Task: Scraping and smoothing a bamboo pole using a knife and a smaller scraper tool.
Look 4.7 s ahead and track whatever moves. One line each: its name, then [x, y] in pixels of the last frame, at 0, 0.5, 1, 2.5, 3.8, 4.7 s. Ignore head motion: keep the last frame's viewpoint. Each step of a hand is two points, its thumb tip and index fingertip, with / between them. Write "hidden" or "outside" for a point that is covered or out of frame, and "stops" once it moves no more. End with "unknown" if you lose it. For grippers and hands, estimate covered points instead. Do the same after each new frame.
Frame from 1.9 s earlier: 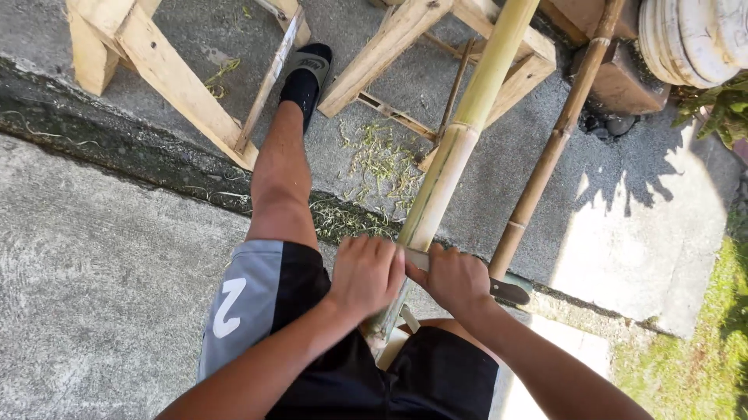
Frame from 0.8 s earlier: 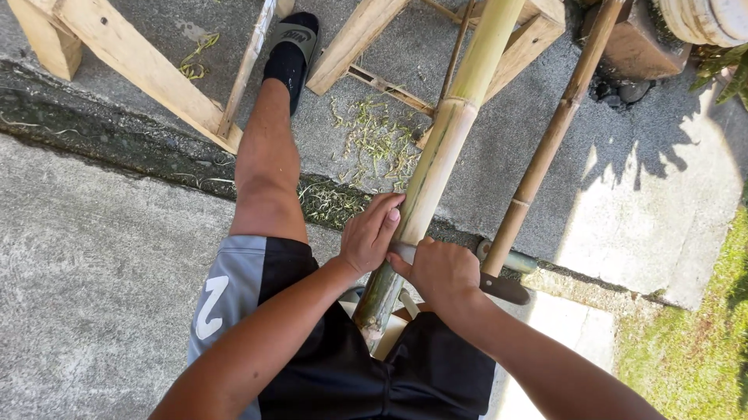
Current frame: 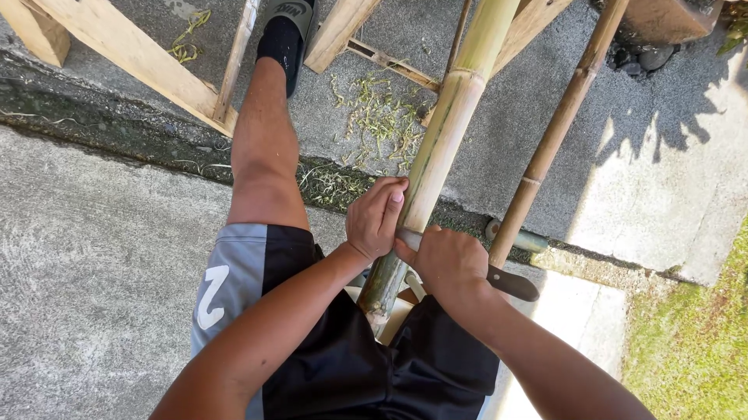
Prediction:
green bamboo pole, partly scraped: [449, 126] [449, 125] [446, 126] [437, 122] [432, 116] [429, 116]
knife with dark handle: [444, 253] [448, 248] [448, 248] [441, 253] [445, 208] [443, 206]
left hand: [397, 190]/[406, 186] [400, 185]/[405, 187] [402, 180]/[404, 184] [391, 193]/[395, 179] [405, 144]/[403, 150] [397, 133]/[397, 110]
right hand: [393, 245]/[438, 259] [396, 238]/[441, 252] [397, 234]/[442, 246] [418, 269]/[465, 276] [417, 218]/[469, 247] [416, 215]/[474, 240]

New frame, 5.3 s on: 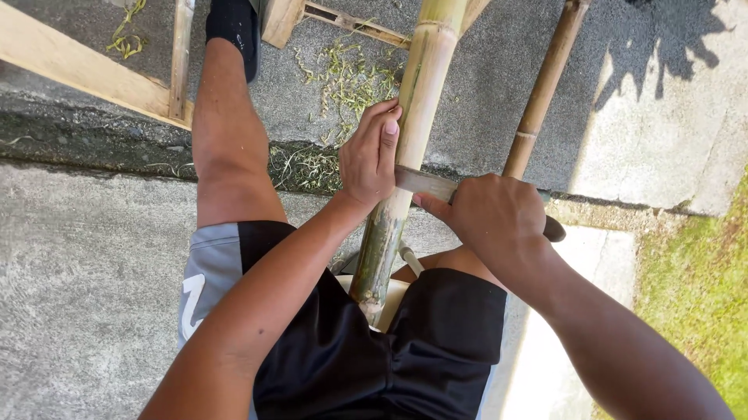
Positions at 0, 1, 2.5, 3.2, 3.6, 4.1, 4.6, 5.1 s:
green bamboo pole, partly scraped: [422, 91] [419, 103] [421, 94] [416, 116] [416, 116] [408, 127] [413, 123] [414, 110]
knife with dark handle: [450, 190] [453, 150] [455, 141] [465, 111] [465, 101] [458, 120] [467, 118] [470, 90]
left hand: [388, 121]/[399, 109] [399, 72]/[401, 76] [400, 63]/[403, 72] [404, 35]/[409, 43] [406, 28]/[412, 35] [407, 29]/[417, 29] [416, 17]/[426, 13] outside
right hand: [416, 206]/[482, 228] [420, 163]/[484, 190] [421, 154]/[485, 183] [424, 129]/[490, 162] [424, 122]/[491, 154] [426, 122]/[488, 149] [431, 118]/[491, 147] [436, 104]/[496, 141]

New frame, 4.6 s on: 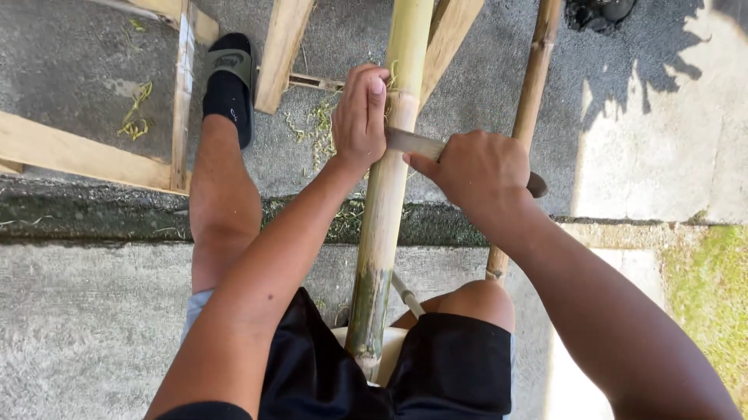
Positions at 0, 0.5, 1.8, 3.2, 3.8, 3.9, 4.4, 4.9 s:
green bamboo pole, partly scraped: [390, 161] [389, 150] [396, 154] [387, 165] [387, 146] [387, 152] [389, 175] [396, 167]
knife with dark handle: [438, 149] [436, 124] [436, 125] [431, 147] [429, 105] [425, 112] [436, 166] [433, 208]
left hand: [375, 72]/[386, 65] [373, 56]/[386, 48] [370, 55]/[379, 45] [365, 87]/[373, 78] [362, 53]/[370, 46] [362, 60]/[369, 52] [367, 101]/[372, 89] [362, 149]/[364, 133]
right hand: [405, 155]/[466, 172] [408, 141]/[469, 165] [406, 137]/[465, 161] [406, 159]/[468, 175] [401, 135]/[466, 149] [402, 135]/[467, 149] [409, 175]/[476, 197] [408, 215]/[470, 224]

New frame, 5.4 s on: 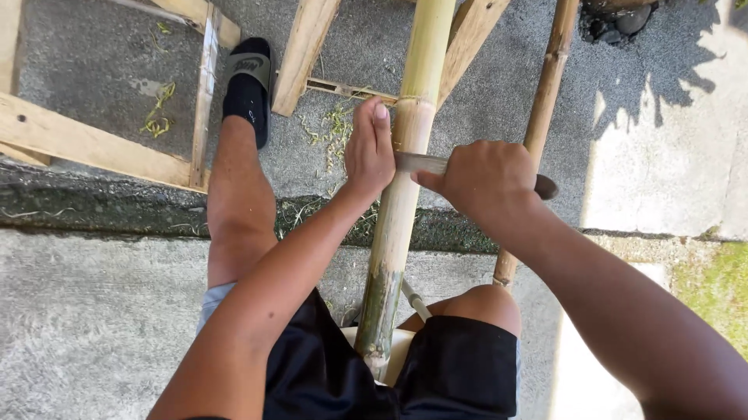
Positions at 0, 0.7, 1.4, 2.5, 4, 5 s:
green bamboo pole, partly scraped: [409, 149] [406, 167] [408, 166] [404, 165] [409, 161] [373, 181]
knife with dark handle: [444, 167] [448, 149] [446, 146] [406, 280] [446, 193] [451, 255]
left hand: [378, 117]/[378, 105] [387, 94]/[385, 81] [388, 81]/[383, 66] [404, 331]/[375, 297] [404, 329]/[372, 292] [418, 127]/[382, 116]
right hand: [419, 191]/[480, 208] [422, 161]/[482, 176] [426, 148]/[486, 168] [399, 298]/[439, 301] [422, 212]/[477, 222] [442, 253]/[435, 280]

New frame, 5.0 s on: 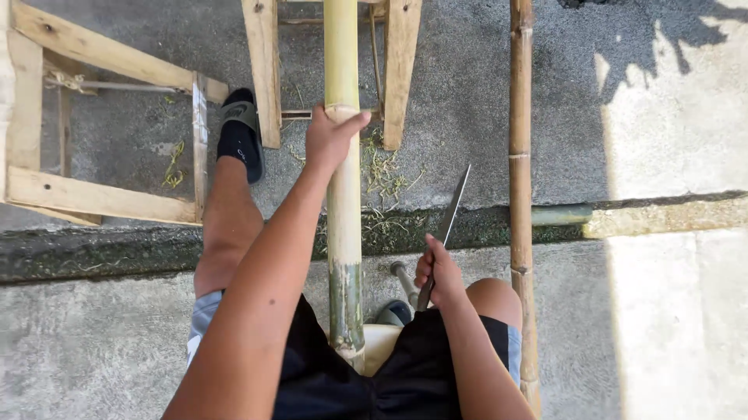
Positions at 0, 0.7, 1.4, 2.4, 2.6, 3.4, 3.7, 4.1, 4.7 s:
green bamboo pole, partly scraped: [344, 175] [347, 159] [351, 153] [339, 182] [344, 180] [360, 161] [357, 154] [361, 133] [361, 130]
knife with dark handle: [445, 233] [455, 214] [451, 216] [468, 229] [461, 232] [435, 226] [427, 241] [405, 239] [422, 239]
left hand: [368, 117]/[341, 116] [373, 194]/[336, 183] [374, 182]/[329, 178] [365, 140]/[323, 136] [371, 137]/[332, 131] [387, 256]/[358, 246] [381, 247]/[356, 241] [384, 216]/[361, 215] [387, 245]/[354, 231]
right hand: [435, 233]/[433, 260] [443, 214]/[443, 234] [439, 215]/[440, 236] [455, 224]/[454, 243] [450, 225]/[451, 244] [422, 228]/[427, 245] [411, 244]/[420, 259] [394, 244]/[402, 260] [406, 247]/[412, 267]

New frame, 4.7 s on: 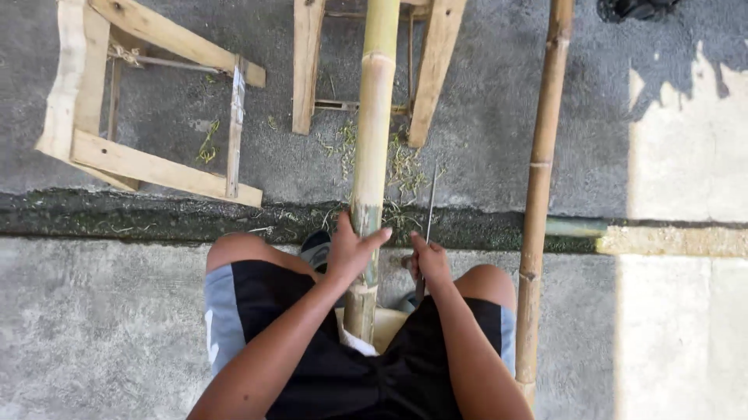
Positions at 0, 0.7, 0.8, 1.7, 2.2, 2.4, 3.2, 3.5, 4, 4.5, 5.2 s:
green bamboo pole, partly scraped: [373, 128] [383, 138] [386, 138] [389, 136] [393, 133] [393, 129] [389, 136] [389, 135] [389, 136] [392, 138] [396, 136]
knife with dark handle: [428, 236] [396, 277] [399, 281] [404, 273] [406, 245] [408, 220] [405, 276] [406, 277] [408, 278] [410, 277] [414, 243]
left hand: [388, 237]/[361, 222] [388, 307]/[360, 291] [383, 313]/[363, 305] [381, 245]/[370, 226] [387, 212]/[376, 209] [386, 185]/[376, 175] [374, 244]/[359, 224] [375, 249]/[361, 230] [376, 248]/[362, 229] [380, 248]/[368, 231] [385, 208]/[370, 199]
right hand: [411, 242]/[416, 261] [391, 280]/[414, 284] [388, 288]/[418, 289] [385, 286]/[416, 282] [387, 255]/[418, 256] [389, 230]/[420, 233] [391, 289]/[418, 279] [392, 294]/[421, 283] [392, 295]/[421, 282] [395, 293]/[422, 280] [396, 255]/[429, 253]

